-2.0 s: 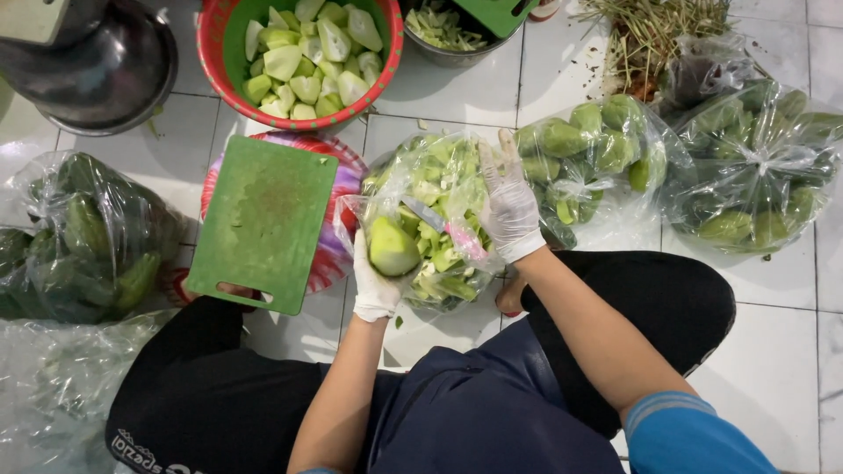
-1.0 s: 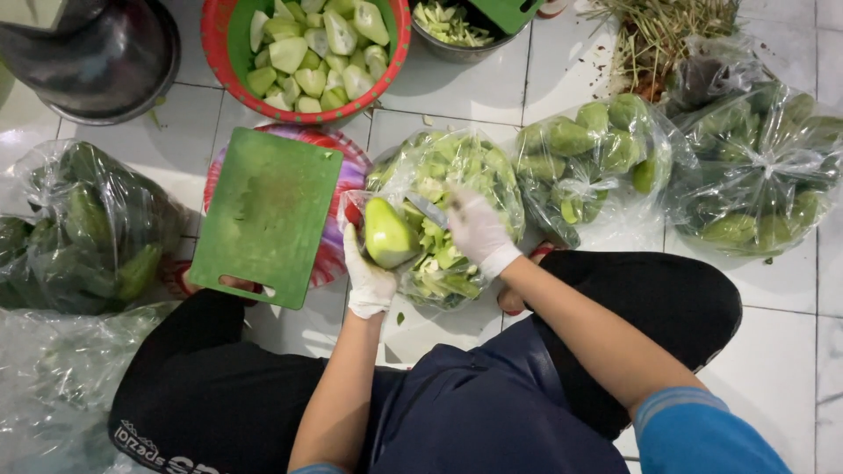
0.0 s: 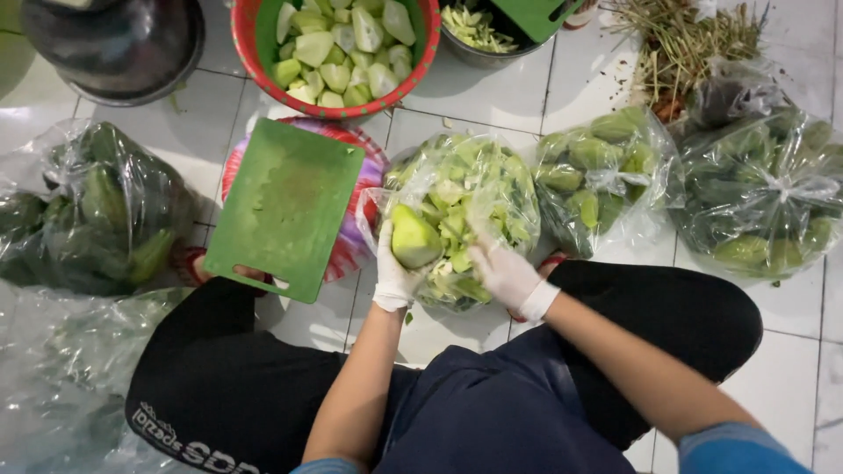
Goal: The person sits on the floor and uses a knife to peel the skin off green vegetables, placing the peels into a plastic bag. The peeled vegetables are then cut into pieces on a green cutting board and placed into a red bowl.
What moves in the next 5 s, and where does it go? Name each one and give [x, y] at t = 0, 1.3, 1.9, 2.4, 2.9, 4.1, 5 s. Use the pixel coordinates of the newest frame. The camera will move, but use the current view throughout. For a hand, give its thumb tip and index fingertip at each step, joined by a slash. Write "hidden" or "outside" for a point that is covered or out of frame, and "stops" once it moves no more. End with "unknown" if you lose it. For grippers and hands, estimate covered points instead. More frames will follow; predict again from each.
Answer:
green chayote: [414, 237] [421, 237] [425, 248] [441, 254] [418, 242] [407, 231] [419, 240]
knife with pink handle: hidden [436, 259] [432, 239] [460, 230] [457, 239] [430, 253] [429, 246]
left hand: [385, 218]/[398, 228] [400, 227]/[412, 232] [406, 228]/[413, 228] [426, 235]/[430, 238] [399, 230]/[406, 229] [385, 223]/[396, 220] [403, 227]/[410, 219]
right hand: [463, 254]/[470, 242] [447, 273]/[444, 236] [456, 265]/[451, 234] [472, 250]/[468, 240] [459, 259]/[474, 256] [444, 271]/[447, 232] [449, 269]/[446, 229]

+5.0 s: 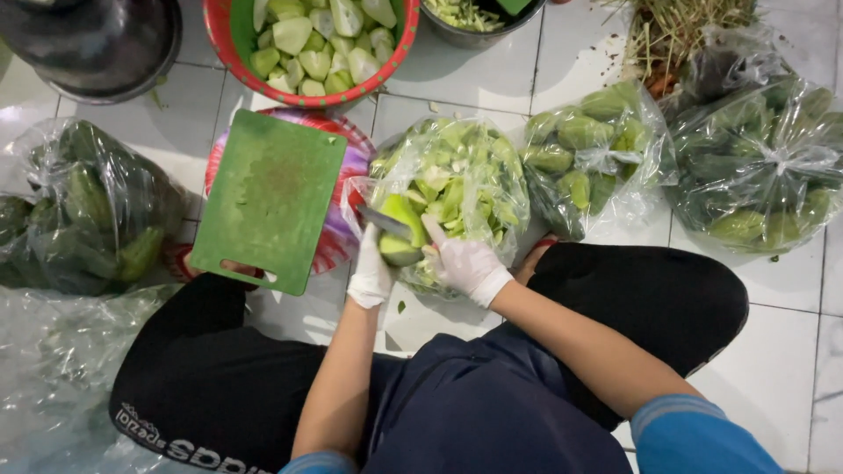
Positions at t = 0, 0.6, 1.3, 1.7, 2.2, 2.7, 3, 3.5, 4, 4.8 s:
green chayote: [400, 229] [408, 242] [400, 254] [403, 229] [392, 220] [396, 221] [388, 223] [407, 237] [422, 244] [414, 251]
knife with pink handle: [408, 234] [415, 221] [421, 231] [425, 236] [413, 247] [410, 237] [413, 239] [418, 223] [427, 218] [426, 226]
left hand: [383, 217]/[391, 208] [391, 226]/[396, 216] [391, 232]/[397, 234] [384, 217]/[394, 217] [377, 208]/[387, 207] [379, 212]/[390, 209] [370, 212]/[382, 205] [398, 221]/[403, 211] [420, 245]/[403, 226] [422, 257]/[404, 229]
right hand: [430, 257]/[427, 216] [438, 246]/[431, 213] [477, 231]/[489, 237] [434, 253]/[432, 218] [425, 263]/[420, 222] [428, 255]/[418, 216] [435, 256]/[423, 220] [442, 243]/[428, 208] [442, 236]/[433, 208] [440, 242]/[433, 216]

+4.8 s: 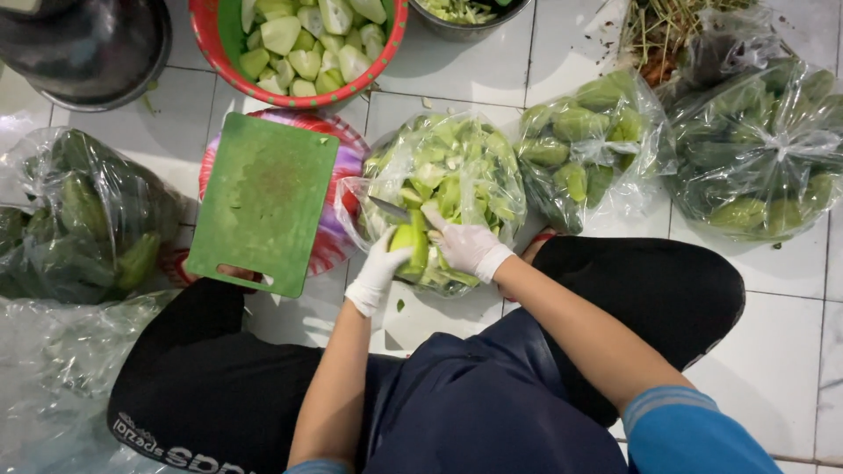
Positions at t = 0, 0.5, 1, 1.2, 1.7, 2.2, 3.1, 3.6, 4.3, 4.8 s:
green chayote: [410, 246] [419, 251] [408, 252] [390, 234] [381, 225] [391, 226] [392, 232] [417, 243] [387, 224] [385, 227]
knife with pink handle: [419, 221] [423, 221] [451, 209] [442, 226] [401, 250] [400, 243] [407, 238] [420, 209] [402, 247] [400, 254]
left hand: [417, 252]/[399, 224] [436, 261]/[417, 229] [414, 244]/[405, 227] [371, 223]/[386, 218] [366, 213]/[382, 210] [366, 209]/[382, 204] [374, 211]/[385, 211] [417, 236]/[405, 214] [364, 221]/[382, 217] [368, 212]/[385, 209]
right hand: [433, 237]/[426, 211] [436, 240]/[429, 216] [454, 208]/[464, 226] [445, 219]/[453, 242] [412, 264]/[405, 233] [414, 258]/[405, 220] [427, 256]/[417, 223] [438, 223]/[432, 201] [412, 262]/[407, 227] [412, 268]/[407, 229]

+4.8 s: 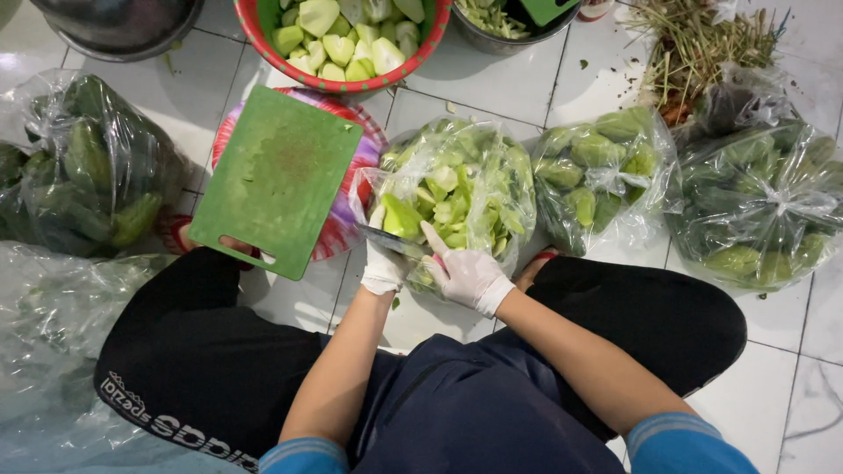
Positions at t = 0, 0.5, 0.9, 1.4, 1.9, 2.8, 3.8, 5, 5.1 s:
green chayote: [400, 221] [400, 222] [405, 226] [406, 221] [401, 218] [401, 222] [410, 238] [393, 213] [392, 214]
knife with pink handle: [415, 250] [414, 248] [413, 240] [412, 245] [412, 251] [409, 246] [435, 216] [411, 247] [411, 245]
left hand: [388, 205]/[402, 204] [389, 200]/[403, 200] [393, 208]/[406, 207] [390, 213]/[404, 211] [382, 201]/[395, 199] [380, 207]/[391, 204] [401, 209]/[411, 210] [373, 195]/[388, 192] [374, 193]/[389, 191]
right hand: [426, 265]/[424, 226] [427, 268]/[423, 225] [424, 259]/[427, 223] [426, 259]/[426, 225] [429, 274]/[421, 231] [425, 271]/[429, 227] [448, 244]/[448, 211] [422, 265]/[418, 223] [422, 264]/[418, 223]

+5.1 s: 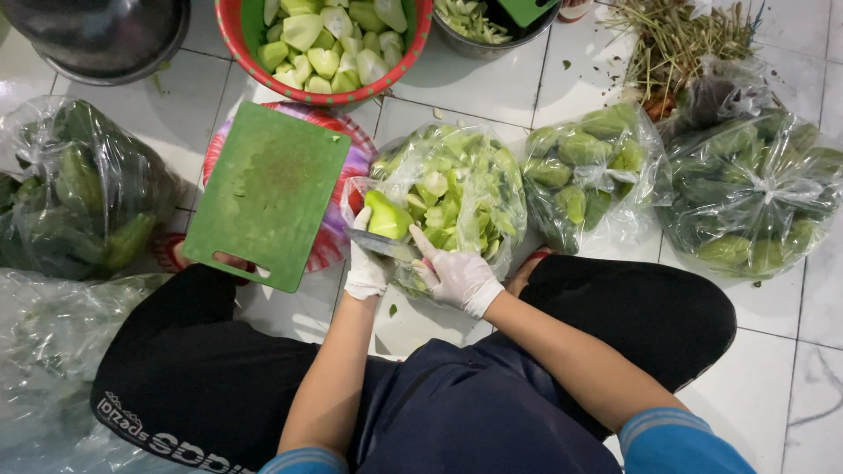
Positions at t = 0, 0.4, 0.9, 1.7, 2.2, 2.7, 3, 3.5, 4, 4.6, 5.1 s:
green chayote: [386, 221] [384, 221] [386, 220] [402, 223] [406, 239] [411, 251] [418, 262] [414, 268] [411, 245] [419, 242] [421, 244]
knife with pink handle: [406, 252] [406, 246] [410, 243] [438, 217] [425, 243] [415, 232] [420, 227] [415, 230] [446, 225] [422, 239] [423, 232]
left hand: [367, 202]/[381, 199] [365, 208]/[380, 205] [364, 206]/[383, 207] [389, 206]/[397, 207] [402, 232]/[408, 229] [415, 249]/[412, 227] [425, 262]/[424, 237] [427, 271]/[424, 238] [424, 276]/[411, 247] [428, 260]/[411, 233] [433, 270]/[417, 242]
right hand: [418, 270]/[412, 229] [420, 264]/[413, 226] [428, 261]/[420, 219] [449, 253]/[450, 225] [437, 259]/[434, 231] [433, 249]/[424, 217] [431, 245]/[426, 215] [428, 249]/[423, 219] [448, 228]/[451, 237] [431, 251]/[431, 220] [439, 246]/[435, 215]

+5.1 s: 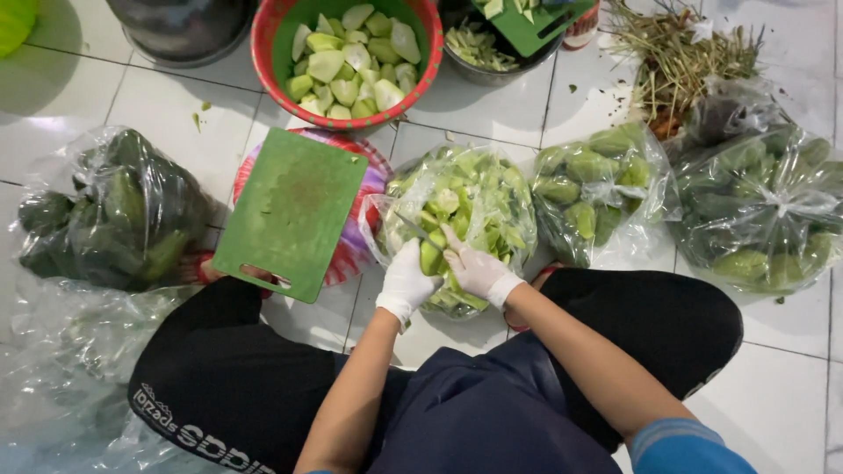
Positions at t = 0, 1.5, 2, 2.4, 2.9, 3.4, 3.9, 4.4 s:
green chayote: [431, 254] [405, 243] [404, 241] [407, 245] [411, 248] [415, 254] [428, 265] [400, 252]
knife with pink handle: [432, 241] [420, 258] [425, 253] [423, 260] [423, 251] [425, 248] [448, 217] [462, 222]
left hand: [442, 278]/[427, 252] [388, 230]/[400, 231] [385, 225]/[398, 227] [395, 226]/[408, 228] [400, 230]/[413, 232] [407, 234]/[414, 235] [426, 242]/[432, 244] [426, 259]/[395, 232]
right hand: [446, 254]/[443, 226] [432, 275]/[430, 235] [442, 267]/[440, 227] [440, 276]/[429, 238] [440, 271]/[432, 233] [442, 263]/[430, 227] [461, 239]/[448, 212] [461, 242]/[467, 222]

